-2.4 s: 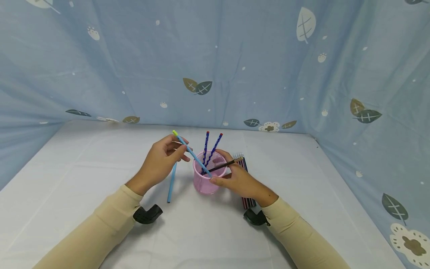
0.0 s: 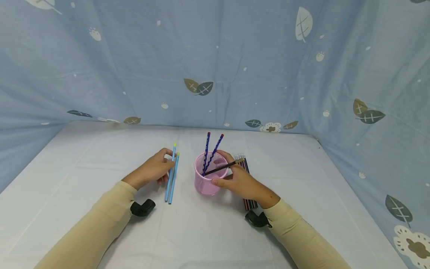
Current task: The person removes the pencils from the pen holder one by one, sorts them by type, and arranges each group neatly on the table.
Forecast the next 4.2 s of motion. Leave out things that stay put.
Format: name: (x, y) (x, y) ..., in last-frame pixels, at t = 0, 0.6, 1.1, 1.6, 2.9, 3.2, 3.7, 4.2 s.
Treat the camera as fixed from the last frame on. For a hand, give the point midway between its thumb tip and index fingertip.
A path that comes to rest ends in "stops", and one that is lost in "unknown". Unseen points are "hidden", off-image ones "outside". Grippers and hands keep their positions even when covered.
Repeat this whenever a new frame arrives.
dark blue patterned pencil: (206, 152) (206, 152) (206, 152) (206, 152) (206, 152) (198, 157) stops
left hand: (172, 159) (172, 163) (173, 165) (178, 154) (198, 156) stops

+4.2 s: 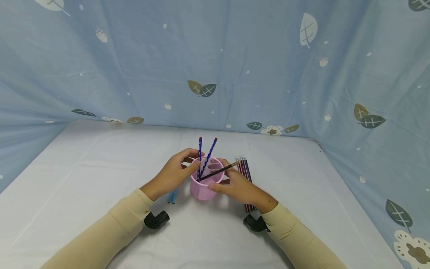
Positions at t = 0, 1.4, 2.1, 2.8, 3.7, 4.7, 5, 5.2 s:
dark blue patterned pencil: (200, 158) (186, 149) (176, 149) (175, 157) (175, 168) (172, 175) stops
left hand: (200, 158) (184, 139) (173, 135) (176, 144) (176, 154) (173, 163) stops

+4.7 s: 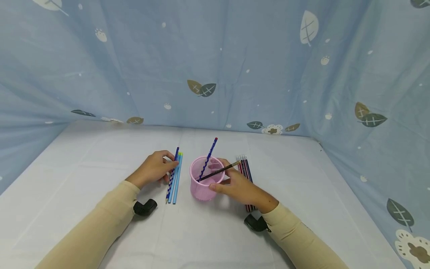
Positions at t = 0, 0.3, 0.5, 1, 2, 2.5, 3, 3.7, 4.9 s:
left hand: (174, 163) (174, 164) (173, 164) (173, 163) (188, 149) (199, 158) (203, 159) (205, 162) (206, 167)

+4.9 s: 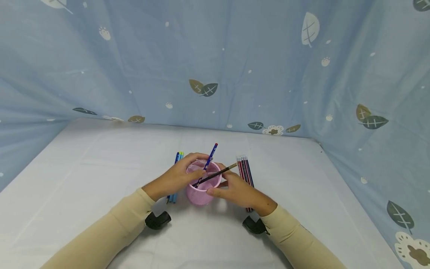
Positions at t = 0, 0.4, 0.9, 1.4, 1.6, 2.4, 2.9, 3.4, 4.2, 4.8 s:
dark blue patterned pencil: (207, 164) (202, 163) (197, 159) (191, 151) (187, 148) (172, 137) (170, 139) (174, 153) (172, 170) (172, 173)
left hand: (207, 166) (203, 163) (198, 155) (190, 143) (184, 137) (167, 124) (167, 127) (173, 139) (172, 158) (171, 163)

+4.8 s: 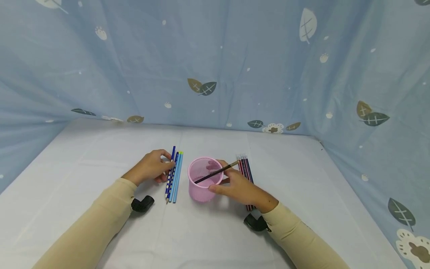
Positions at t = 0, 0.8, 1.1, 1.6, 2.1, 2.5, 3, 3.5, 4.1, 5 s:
dark blue patterned pencil: (170, 173) (170, 175) (170, 176) (173, 158) stops
left hand: (170, 163) (171, 164) (170, 161) (178, 152) (192, 153) (202, 161) (211, 170) (211, 174) stops

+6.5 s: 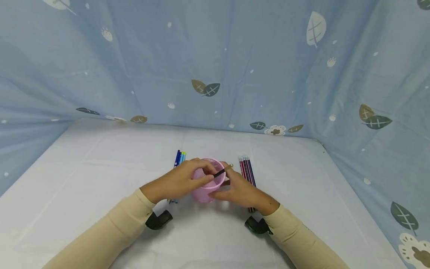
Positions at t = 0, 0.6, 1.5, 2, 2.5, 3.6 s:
black pencil with gold end: (217, 175) (208, 161) (183, 138) (178, 146) (171, 162) hidden
left hand: (213, 181) (208, 163) (180, 133) (177, 136) (172, 152) unknown

